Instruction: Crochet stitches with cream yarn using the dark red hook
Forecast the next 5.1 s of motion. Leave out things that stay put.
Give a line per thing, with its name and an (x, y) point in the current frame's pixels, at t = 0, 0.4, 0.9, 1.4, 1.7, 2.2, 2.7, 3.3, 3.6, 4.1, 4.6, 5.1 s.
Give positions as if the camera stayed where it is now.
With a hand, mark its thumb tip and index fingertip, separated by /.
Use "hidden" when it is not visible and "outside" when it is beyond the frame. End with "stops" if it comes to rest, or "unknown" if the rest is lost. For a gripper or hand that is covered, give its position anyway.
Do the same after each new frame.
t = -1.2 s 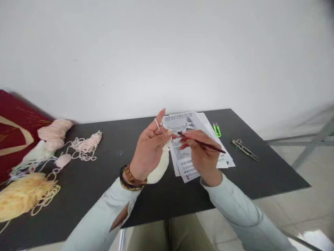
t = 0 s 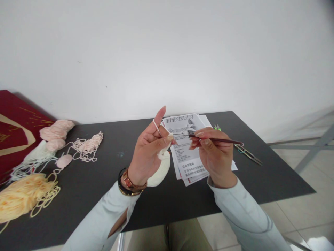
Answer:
dark red crochet hook: (210, 139) (209, 136) (216, 140) (215, 138) (215, 138) (214, 140) (218, 140) (206, 145) (207, 145) (209, 143) (210, 141) (212, 139)
cream yarn with crochet stitches: (171, 137) (173, 140) (173, 144) (175, 146) (176, 148) (175, 149) (176, 145) (173, 141) (175, 140) (173, 139) (174, 140) (174, 144)
left hand: (172, 137)/(166, 110) (175, 141)/(169, 110) (174, 145)/(179, 116) (175, 148)/(182, 118) (177, 152)/(185, 123) (175, 152)/(185, 125) (179, 148)/(185, 123) (180, 143)/(176, 112) (181, 143)/(174, 108) (179, 140)/(170, 108) (178, 143)/(170, 108) (178, 147)/(176, 112)
right hand: (201, 138)/(203, 136) (206, 136)/(204, 133) (209, 141)/(206, 140) (210, 139)/(207, 137) (211, 139)/(206, 137) (208, 138)/(205, 137) (208, 139)/(206, 137) (193, 146)/(196, 140) (195, 145)/(199, 138) (200, 141)/(203, 136) (203, 141)/(205, 137) (208, 138)/(205, 135)

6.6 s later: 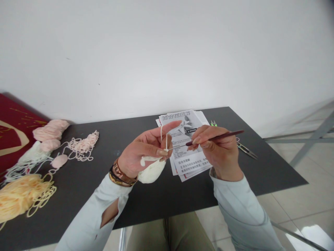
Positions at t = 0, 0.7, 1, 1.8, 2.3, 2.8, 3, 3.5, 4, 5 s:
dark red crochet hook: (208, 139) (196, 131) (194, 129) (194, 131) (188, 132) (187, 130) (187, 130) (185, 132) (194, 131) (207, 145)
cream yarn with crochet stitches: (166, 150) (168, 146) (167, 140) (164, 143) (165, 144) (168, 137) (168, 137) (166, 139) (166, 143) (164, 140)
left hand: (166, 154)/(180, 124) (173, 150)/(180, 120) (171, 145)/(177, 126) (171, 146)/(176, 121) (172, 149)/(179, 129) (174, 139)/(175, 125) (174, 138)/(174, 126) (173, 142)/(175, 125) (172, 145)/(178, 123) (170, 143)/(172, 117)
right hand: (201, 142)/(198, 141) (196, 128)/(191, 130) (192, 125)/(187, 129) (194, 128)/(190, 131) (187, 128)/(184, 132) (186, 126)/(183, 126) (186, 126)/(183, 126) (183, 126)/(181, 130) (194, 126)/(190, 131) (197, 143)/(194, 140)

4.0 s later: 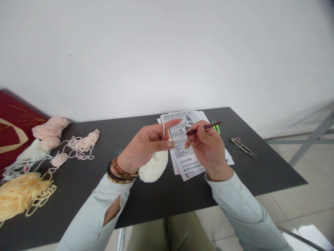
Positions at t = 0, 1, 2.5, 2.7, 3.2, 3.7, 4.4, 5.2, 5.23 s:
dark red crochet hook: (198, 130) (213, 143) (189, 131) (194, 129) (202, 129) (212, 140) (208, 153) (204, 132) (204, 132)
cream yarn with crochet stitches: (171, 142) (169, 138) stops
left hand: (177, 144)/(183, 122) (175, 142)/(177, 115) (178, 140)/(180, 121) (177, 141)/(178, 120) (176, 142)/(179, 118) (176, 140)/(177, 116) (175, 138)/(174, 111) stops
right hand: (199, 125)/(194, 130) (202, 142)/(200, 139) (188, 126)/(186, 130) (193, 124)/(189, 128) (201, 125)/(195, 129) (201, 140)/(198, 138) (189, 149)/(189, 145) (200, 129)/(198, 129) (199, 131)/(198, 130)

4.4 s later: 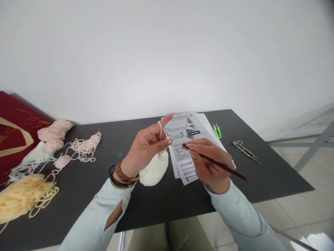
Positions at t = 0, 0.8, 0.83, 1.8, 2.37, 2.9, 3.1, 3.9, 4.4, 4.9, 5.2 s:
dark red crochet hook: (208, 158) (204, 137) (204, 137) (199, 142) (205, 137) (209, 144) (208, 146) (207, 143) (210, 147) (201, 143) (199, 137)
cream yarn with crochet stitches: (169, 139) (170, 141) (170, 141) (167, 137) (168, 143) (169, 146) (169, 145) (168, 143) (165, 147) (167, 138) (169, 139)
left hand: (174, 142)/(173, 115) (174, 143)/(175, 115) (174, 143)/(174, 115) (170, 140)/(171, 114) (177, 147)/(178, 123) (177, 152)/(183, 126) (178, 150)/(179, 121) (172, 147)/(177, 121) (165, 149)/(182, 128) (173, 142)/(175, 119) (174, 141)/(175, 122)
right hand: (188, 154)/(188, 150) (199, 134)/(198, 134) (199, 136)/(198, 135) (190, 140)/(189, 136) (200, 136)/(195, 135) (198, 143)/(197, 143) (196, 147)/(194, 145) (196, 145)/(197, 140) (198, 148)/(198, 145) (192, 143)/(194, 137) (196, 132)/(193, 133)

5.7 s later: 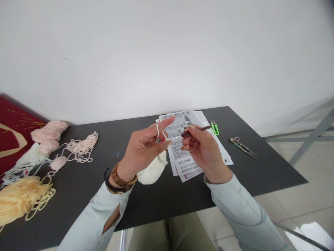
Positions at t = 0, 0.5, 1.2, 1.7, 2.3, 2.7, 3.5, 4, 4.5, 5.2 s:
dark red crochet hook: (191, 132) (203, 135) (193, 135) (196, 130) (188, 130) (186, 130) (197, 138) (184, 169) (201, 130) (189, 132)
cream yarn with crochet stitches: (166, 141) (169, 146) (170, 152) (170, 140) (166, 137) (168, 140) (167, 139) (167, 143) (169, 140) (170, 140)
left hand: (173, 143)/(172, 119) (174, 148)/(180, 127) (177, 155)/(185, 140) (177, 142)/(179, 131) (173, 138)/(175, 124) (174, 142)/(176, 126) (169, 141)/(168, 147) (166, 137)/(163, 143) (175, 141)/(175, 127) (175, 143)/(176, 127)
right hand: (189, 126)/(186, 134) (198, 124)/(197, 138) (188, 123)/(191, 136) (195, 122)/(193, 131) (188, 126)/(184, 127) (185, 126)/(182, 130) (184, 137)/(183, 138) (175, 160)/(166, 158) (191, 127)/(191, 129) (189, 124)/(184, 131)

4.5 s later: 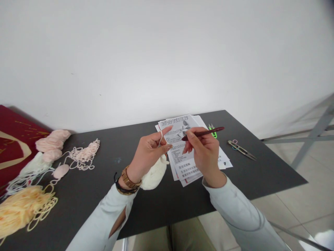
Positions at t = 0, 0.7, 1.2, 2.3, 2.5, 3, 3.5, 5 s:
dark red crochet hook: (197, 135) (186, 137) (185, 137) (185, 139) (184, 138) (184, 137) (186, 137) (197, 157)
cream yarn with crochet stitches: (168, 145) (168, 145) (168, 142) (168, 143) (167, 143) (168, 144) (169, 153) (164, 141)
left hand: (174, 145)/(174, 132) (174, 148)/(174, 132) (172, 141)/(172, 132) (173, 145)/(174, 128) (173, 145)/(173, 128) (172, 147)/(174, 129) (174, 155)/(176, 136) (165, 143)/(173, 140)
right hand: (188, 132)/(187, 134) (186, 129)/(182, 136) (182, 133)/(181, 137) (184, 136)/(181, 136) (184, 132)/(181, 134) (184, 132)/(179, 137) (187, 130)/(183, 137) (183, 153)/(178, 150)

